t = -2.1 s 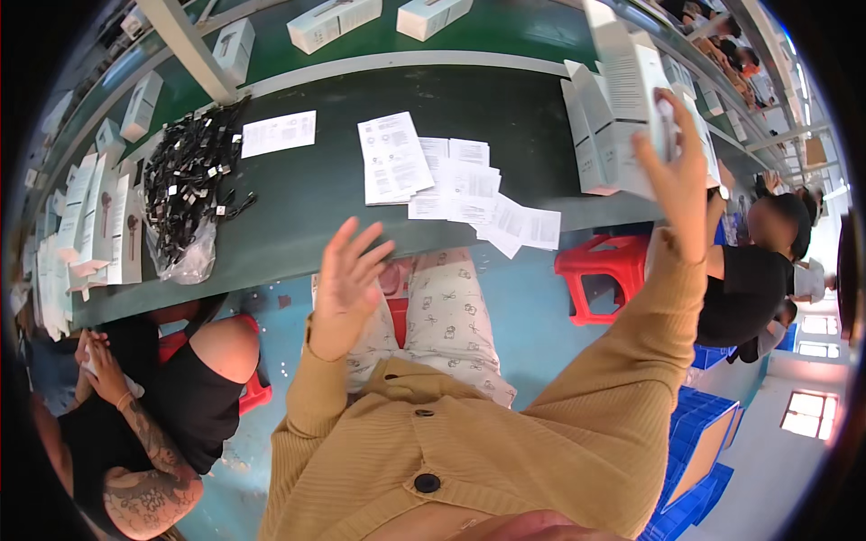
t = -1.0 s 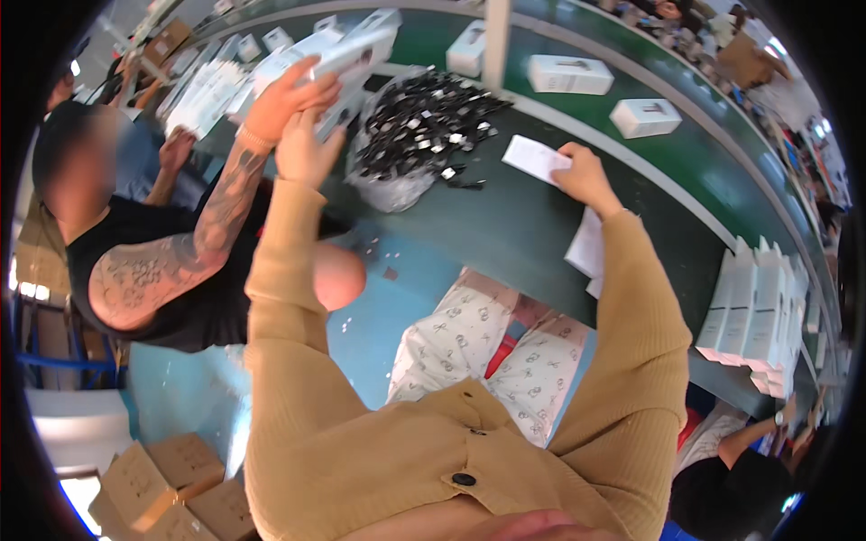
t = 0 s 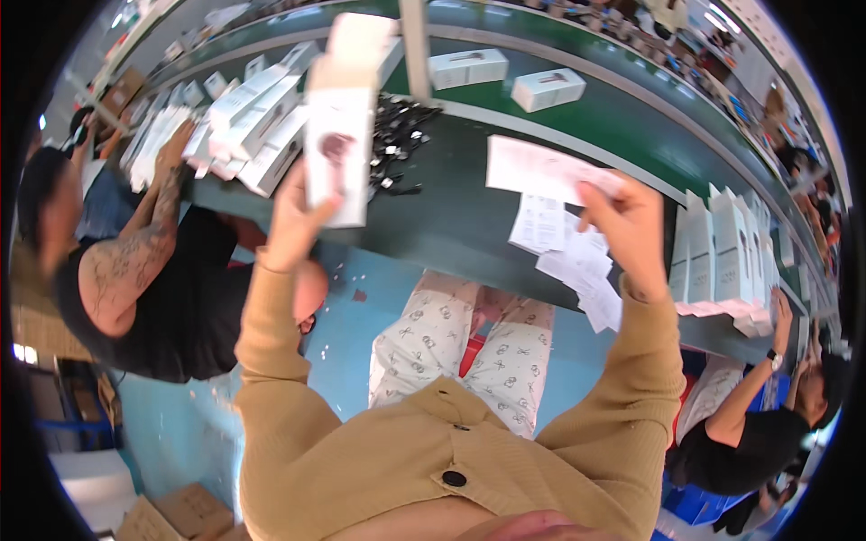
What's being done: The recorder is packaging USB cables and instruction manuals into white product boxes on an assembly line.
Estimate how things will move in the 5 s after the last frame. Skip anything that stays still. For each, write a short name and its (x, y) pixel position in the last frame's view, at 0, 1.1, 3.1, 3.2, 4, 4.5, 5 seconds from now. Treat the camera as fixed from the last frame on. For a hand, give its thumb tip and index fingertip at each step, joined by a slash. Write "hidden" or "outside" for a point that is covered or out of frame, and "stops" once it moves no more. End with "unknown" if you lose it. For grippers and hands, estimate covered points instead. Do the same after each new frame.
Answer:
white product box: (338, 142) (412, 284) (673, 244) (670, 242) (678, 247) stops
white product box: hidden hidden (302, 100) (302, 100) (284, 120) (325, 146) (464, 263)
white instruction leaflet: (526, 209) (526, 209) (526, 209) (526, 209) (537, 214) (534, 230) (571, 209)
left hand: (341, 197)/(328, 155) (418, 347)/(398, 290) (487, 330)/(480, 282) (485, 327)/(477, 279) (316, 131)/(274, 104) (323, 174)/(297, 152) (448, 315)/(429, 263)
right hand: (580, 190)/(575, 187) (444, 165)/(444, 147) (663, 244)/(672, 239) (666, 246)/(676, 242) (546, 201)/(547, 178) (555, 206)/(558, 209) (612, 200)/(609, 192)

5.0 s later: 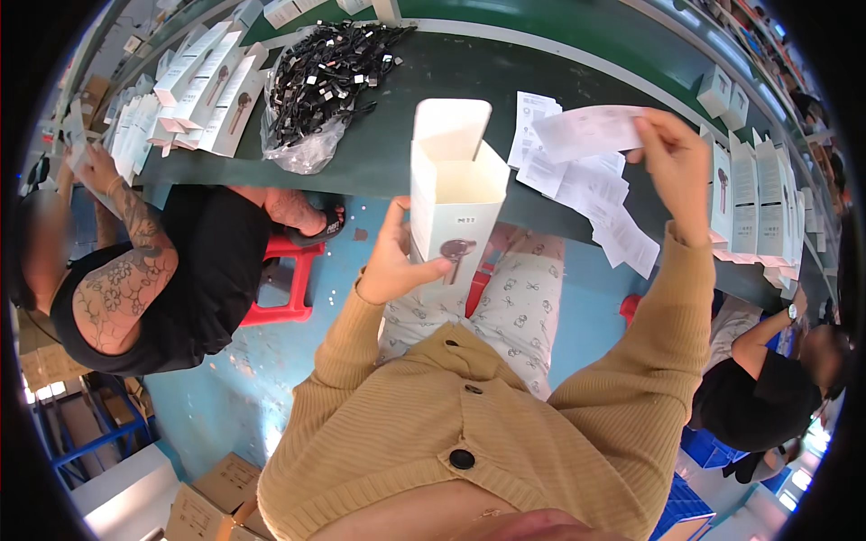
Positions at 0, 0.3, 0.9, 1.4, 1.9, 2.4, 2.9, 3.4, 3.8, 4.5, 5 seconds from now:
white product box: (457, 203) (492, 232) (401, 237) (392, 237) (452, 226) (656, 155) (735, 183) stops
white product box: hidden hidden hidden hidden hidden hidden (223, 87) (222, 82) (294, 97) (377, 214) (353, 201)
white instruction leaflet: (589, 131) (565, 192) hidden hidden hidden hidden hidden hidden hidden hidden hidden
white instruction leaflet: hidden hidden hidden hidden hidden (545, 141) (545, 141) (541, 138) (588, 57) hidden hidden
black USB cable: hidden hidden (376, 100) (395, 99) (451, 225) hidden hidden hidden hidden hidden hidden
left hand: (448, 261)/(422, 201) (474, 289)/(457, 231) (414, 299)/(386, 227) (404, 291)/(375, 223) (450, 291)/(436, 214) (580, 246)/(560, 166) (307, 112)/(269, 81) (273, 96)/(233, 75) (310, 157)/(275, 101) (404, 274)/(376, 210) (394, 267)/(363, 210)
right hand: (637, 123)/(633, 113) (629, 177)/(626, 159) (383, 106)/(377, 97) (389, 103)/(394, 92) (491, 242)/(466, 185) (645, 234)/(685, 185) (663, 154)/(677, 132) (563, 122)/(570, 116) (650, 104)/(650, 95) (403, 70)/(409, 52) (415, 37)/(414, 34)

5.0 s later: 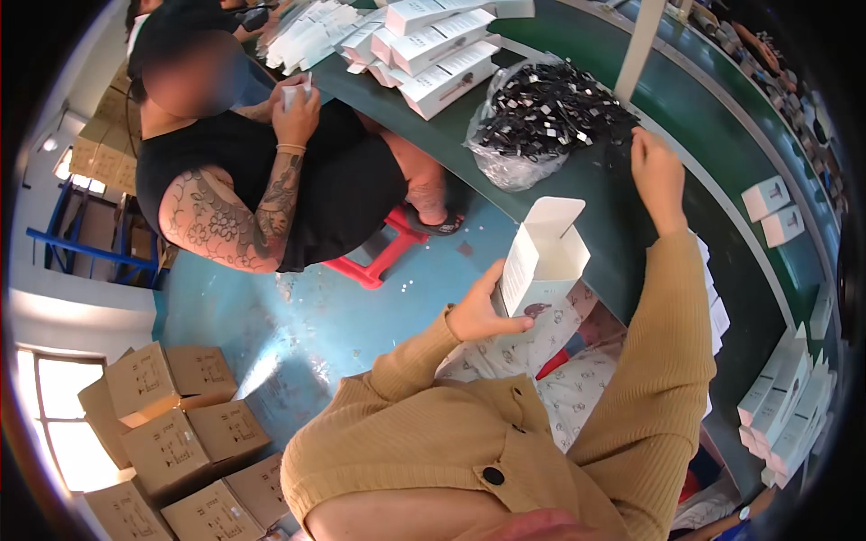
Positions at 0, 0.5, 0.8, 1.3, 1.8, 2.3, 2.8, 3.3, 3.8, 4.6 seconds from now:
white product box: (544, 264) (601, 315) (674, 327) (759, 348) (766, 352) (765, 362) stops
white product box: hidden hidden hidden (515, 71) (515, 71) (515, 71) (482, 60) (590, 294) (564, 303) (538, 271)
white instruction leaflet: hidden hidden hidden (643, 178) (567, 142) (633, 352) (654, 339) (698, 340) hidden hidden
black USB cable: (629, 133) (632, 319) hidden hidden hidden hidden hidden hidden hidden hidden
black USB cable: hidden (612, 150) (612, 150) (612, 150) (612, 150) (612, 150) (612, 150) (612, 150) (612, 150) (705, 360)
left hand: (531, 326)/(525, 260) (563, 362)/(577, 284) (607, 383)/(627, 313) (642, 342)/(658, 267) (549, 151)/(545, 136) (603, 308)/(619, 277) (472, 99)/(451, 40) (517, 346)/(555, 268) (517, 348)/(537, 277) (555, 333)/(566, 306)
right hand: (641, 139)/(640, 134) (656, 337)/(660, 312) (618, 391)/(676, 350) (746, 367)/(765, 355) (754, 363)/(772, 354) (652, 343)/(650, 323) (675, 352)/(673, 340) (724, 364)/(722, 340) (639, 180)/(654, 179) (703, 386)/(714, 356)

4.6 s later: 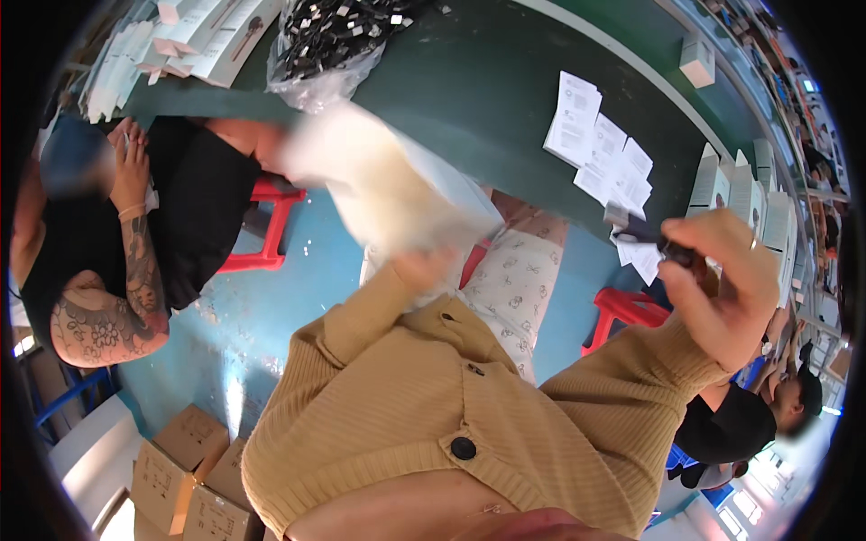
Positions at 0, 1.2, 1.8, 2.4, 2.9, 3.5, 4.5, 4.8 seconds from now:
white product box: (399, 189) (597, 185) (734, 206) (735, 216) stops
white product box: hidden outside outside outside (338, 45) (508, 232) (425, 193) (414, 179)
white instruction leaflet: hidden (640, 181) (640, 181) (640, 181) (617, 158) (694, 205) hidden hidden
black USB cable: hidden hidden hidden hidden hidden hidden (399, 23) (427, 12)
left hand: (457, 245)/(456, 211) (562, 257)/(548, 170) (410, 131)/(396, 81) (287, 18)/(247, 5) (345, 88)/(303, 38) (466, 286)/(486, 204) (423, 259)/(416, 183) (415, 248)/(406, 173)
right hand: (659, 271)/(663, 231) (560, 281)/(603, 208) (684, 208)/(708, 190) (624, 167)/(641, 147) (613, 146)/(620, 131) (698, 185)/(702, 166) (394, 26)/(405, 20) (445, 17)/(452, 13)

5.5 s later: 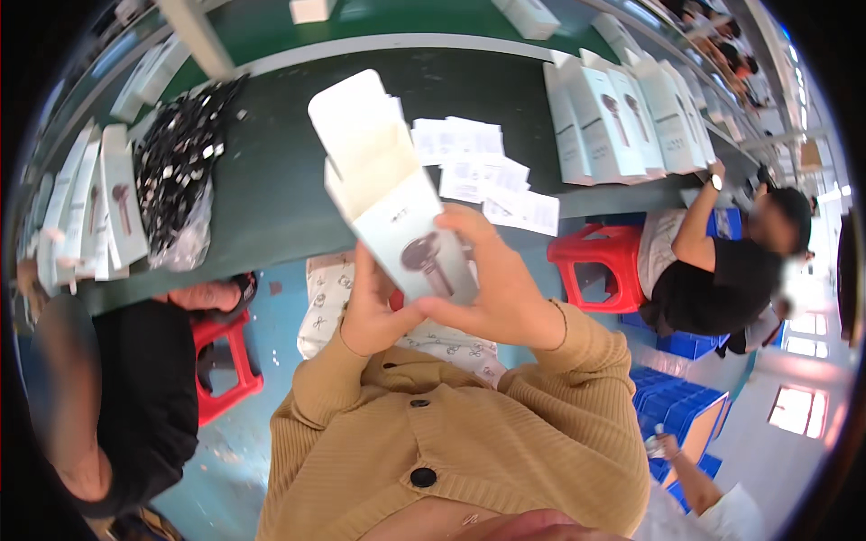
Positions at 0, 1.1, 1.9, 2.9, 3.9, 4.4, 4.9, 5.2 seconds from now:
white product box: (402, 216) (609, 125) (644, 128) (644, 128) (644, 128) hidden hidden hidden
white product box: (122, 196) (122, 196) (122, 196) (119, 198) (335, 267) (287, 298) (280, 279) (261, 276)
black USB cable: hidden hidden hidden hidden hidden hidden (201, 152) (216, 115)
left hand: (433, 306)/(384, 213) (377, 303)/(344, 239) (215, 267)/(188, 240) (127, 210)/(98, 207) (375, 337)/(307, 274) (332, 335)/(272, 299) (321, 321)/(262, 285) (308, 313)/(254, 280)
right hand: (427, 297)/(447, 211) (547, 132)/(552, 115) (563, 118)/(562, 108) (403, 94)/(410, 92) (343, 233)/(322, 194) (193, 151)/(205, 137) (193, 149)/(220, 141) (216, 108)/(229, 100)

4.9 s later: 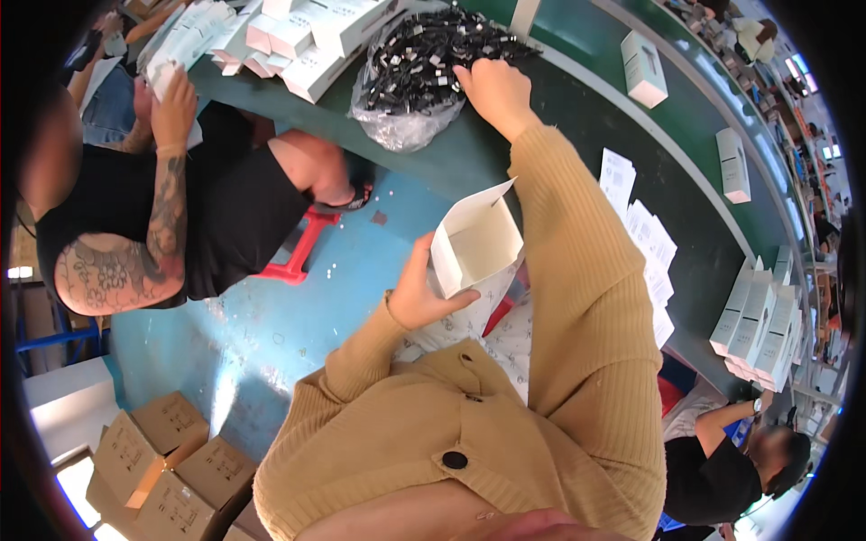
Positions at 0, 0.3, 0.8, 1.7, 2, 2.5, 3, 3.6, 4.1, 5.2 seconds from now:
white product box: (476, 243) (461, 227) (544, 283) (733, 294) stops
white product box: hidden hidden hidden outside outside outside (561, 227) (522, 248) (482, 236) (708, 239)
white instruction leaflet: (616, 180) (616, 180) (616, 180) (616, 180) (616, 180) (619, 191) (701, 237) hidden hidden hidden
black USB cable: (460, 74) (516, 67) (580, 301) hidden hidden hidden hidden hidden hidden hidden
left hand: (473, 299)/(444, 231) (467, 284)/(435, 219) (528, 325)/(527, 241) (394, 70)/(360, 22) (375, 28)/outside outside (509, 300)/(512, 219) (484, 315)/(482, 243) (476, 300)/(464, 237) (622, 346)/(628, 239)
right hand: (459, 67)/(480, 81) (526, 64)/(533, 66) (607, 321)/(621, 278) (726, 300)/(740, 302) (637, 192)/(646, 165) (629, 175)/(635, 164) (735, 258)/(734, 246) (614, 183)/(624, 167) (532, 83)/(533, 75) (677, 289)/(734, 254)

